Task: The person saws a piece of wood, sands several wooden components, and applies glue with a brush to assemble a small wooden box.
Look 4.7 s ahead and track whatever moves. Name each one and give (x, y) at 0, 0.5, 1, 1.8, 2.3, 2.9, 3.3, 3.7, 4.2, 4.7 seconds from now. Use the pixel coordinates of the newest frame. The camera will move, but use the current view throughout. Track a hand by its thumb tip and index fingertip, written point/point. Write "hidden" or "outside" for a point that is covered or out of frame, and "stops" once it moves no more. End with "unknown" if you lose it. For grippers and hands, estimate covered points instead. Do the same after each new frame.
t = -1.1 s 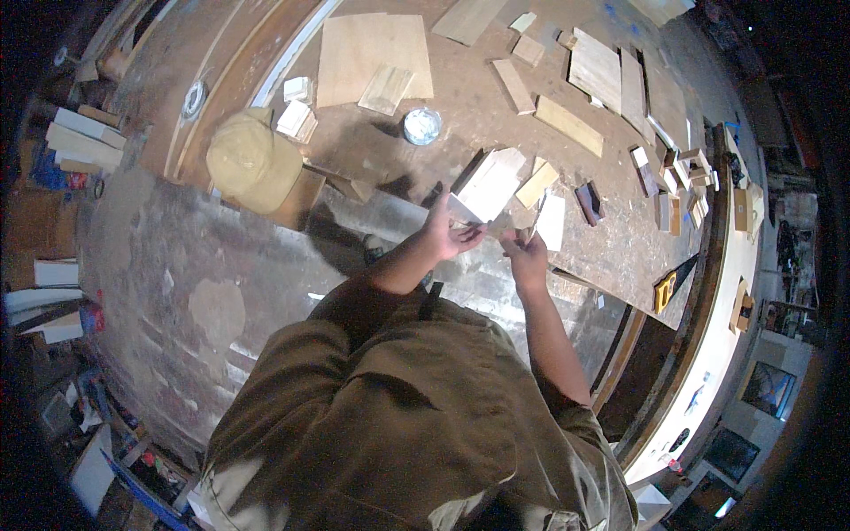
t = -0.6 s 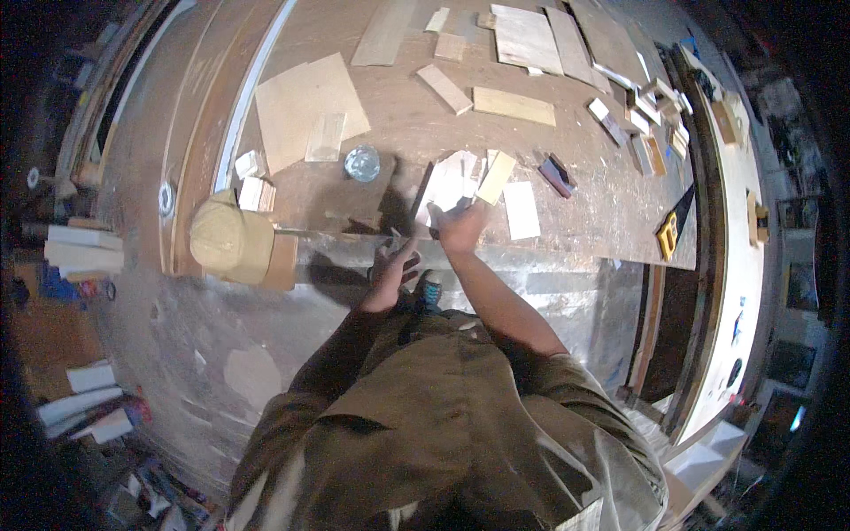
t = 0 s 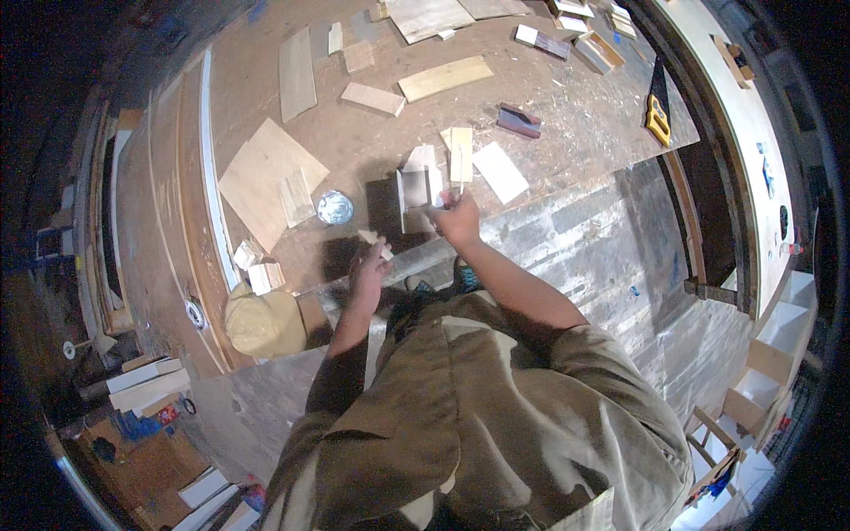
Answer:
small rectangular wooden end panel: (376, 244) (389, 218) (390, 215) (388, 217) (389, 216) (380, 242) (395, 235) (420, 233) (427, 229) (433, 233)
thin glue brush stick: (461, 169) (468, 168) (464, 173) (462, 172) (461, 172) (487, 176) (437, 204) (453, 201) (454, 215) (471, 206)
left hand: (376, 246)/(375, 238) (381, 219)/(394, 209) (382, 215)/(397, 206) (385, 215)/(399, 209) (384, 214)/(399, 209) (373, 243)/(382, 234) (358, 230)/(396, 234) (379, 245)/(398, 244) (418, 243)/(403, 229) (413, 237)/(407, 236)
right hand: (424, 211)/(445, 202) (441, 209)/(462, 206) (440, 211)/(446, 205) (437, 210)/(444, 205) (436, 208)/(446, 203) (459, 213)/(474, 203) (417, 252)/(437, 238) (434, 236)/(445, 220) (448, 234)/(450, 220) (453, 236)/(464, 215)

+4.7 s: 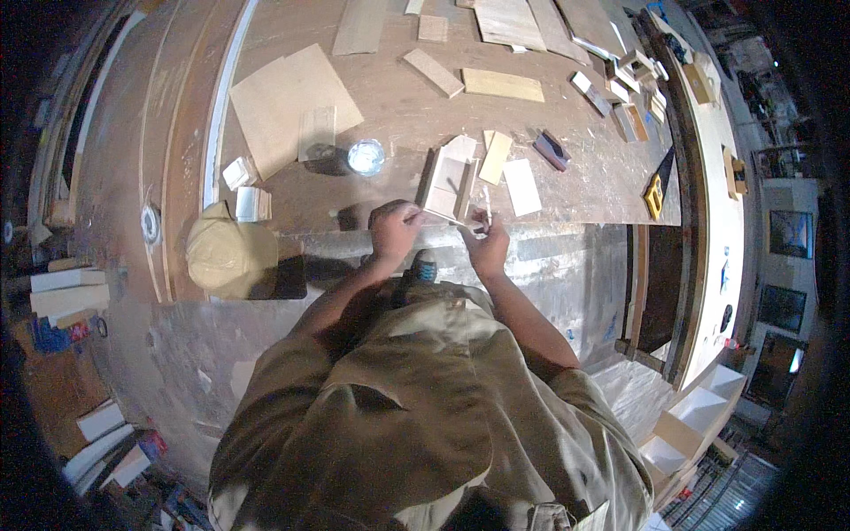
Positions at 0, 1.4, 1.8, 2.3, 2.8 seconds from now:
small rectangular wooden end panel: (442, 218) (436, 215) (434, 225) (418, 236) (420, 195)
thin glue brush stick: (487, 206) (472, 202) (470, 217) (459, 229) (496, 200)
left hand: (422, 215)/(415, 212) (417, 212)/(411, 208) (419, 225)/(414, 215) (407, 237)/(400, 225) (392, 181)/(400, 169)
right hand: (460, 228)/(478, 212) (453, 222)/(467, 223) (457, 225)/(465, 226) (448, 240)/(455, 239) (518, 221)/(511, 225)

